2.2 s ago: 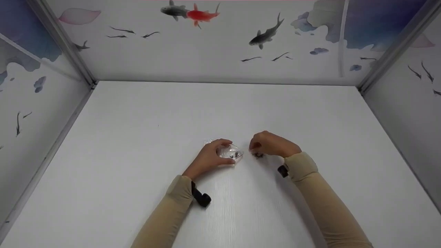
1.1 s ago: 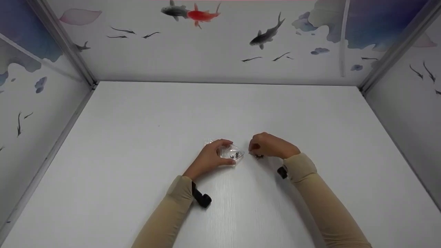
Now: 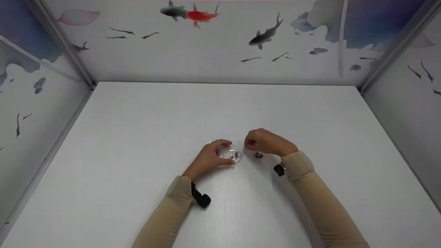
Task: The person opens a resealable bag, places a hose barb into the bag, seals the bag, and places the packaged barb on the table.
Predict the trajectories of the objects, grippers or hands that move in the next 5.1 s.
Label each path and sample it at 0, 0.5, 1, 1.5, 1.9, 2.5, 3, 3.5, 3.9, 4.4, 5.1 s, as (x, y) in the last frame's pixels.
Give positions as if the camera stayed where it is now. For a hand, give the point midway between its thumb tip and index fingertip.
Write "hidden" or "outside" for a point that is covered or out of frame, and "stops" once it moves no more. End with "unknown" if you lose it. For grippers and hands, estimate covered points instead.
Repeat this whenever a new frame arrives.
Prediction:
small metal hose barb: (245, 147) (240, 148) (236, 150) hidden hidden hidden hidden hidden hidden hidden hidden
small metal hose barb: hidden hidden hidden hidden hidden hidden hidden (257, 154) (256, 154) (254, 152) (245, 148)
right hand: (249, 149) (243, 150) (240, 151) (241, 151) (247, 150) (257, 152) (259, 154) (258, 155) (258, 154) (256, 154) (249, 150)

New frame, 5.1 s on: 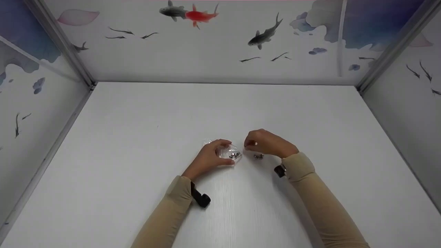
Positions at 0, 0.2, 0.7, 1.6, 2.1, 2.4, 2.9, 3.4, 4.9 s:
small metal hose barb: hidden hidden hidden hidden hidden hidden (261, 155) (261, 155) (249, 148)
right hand: (249, 150) (245, 151) (240, 151) (247, 152) (254, 154) (259, 155) (264, 156) (264, 156) (253, 150)

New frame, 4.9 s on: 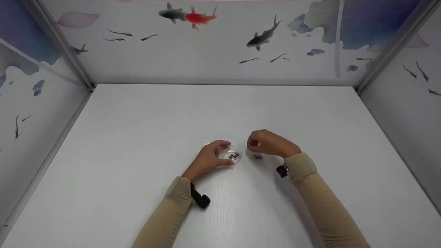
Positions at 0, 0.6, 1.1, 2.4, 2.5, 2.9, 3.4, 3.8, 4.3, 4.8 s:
small metal hose barb: (248, 149) (238, 149) (235, 150) hidden hidden hidden hidden hidden hidden hidden
right hand: (252, 151) (242, 151) (240, 151) (253, 154) (254, 154) (256, 157) (256, 158) (256, 158) (256, 157) (254, 154)

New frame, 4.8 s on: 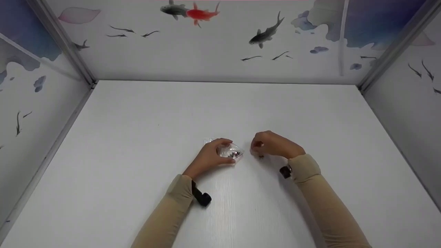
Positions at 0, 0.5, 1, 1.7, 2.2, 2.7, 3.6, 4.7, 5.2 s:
small metal hose barb: (252, 149) (245, 147) (237, 147) hidden hidden hidden hidden hidden hidden
small metal hose barb: hidden hidden hidden hidden hidden hidden (259, 154) (253, 149) (247, 147)
right hand: (255, 152) (250, 149) (242, 149) (242, 149) (250, 149) (258, 151) (261, 155) (257, 152) (251, 150)

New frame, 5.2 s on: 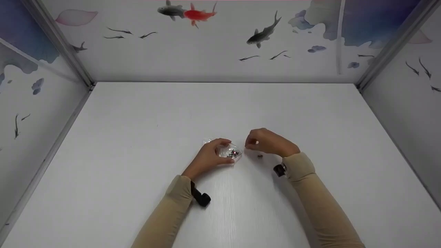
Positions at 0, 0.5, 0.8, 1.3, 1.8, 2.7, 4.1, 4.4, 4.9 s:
small metal hose barb: (246, 147) (238, 147) (234, 148) hidden hidden hidden hidden hidden hidden
right hand: (250, 149) (241, 149) (238, 150) (241, 150) (250, 150) (264, 157) stops

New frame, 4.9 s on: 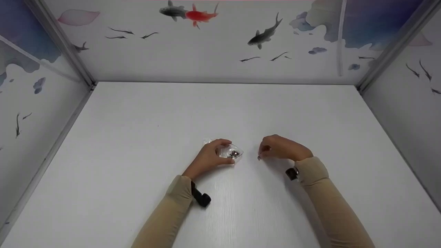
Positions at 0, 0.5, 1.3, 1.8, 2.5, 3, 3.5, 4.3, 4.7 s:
small metal hose barb: (260, 154) (254, 151) (240, 150) (235, 150) hidden hidden hidden hidden hidden
right hand: (263, 157) (257, 153) (244, 152) (239, 151) (242, 152) (252, 153) (260, 158) stops

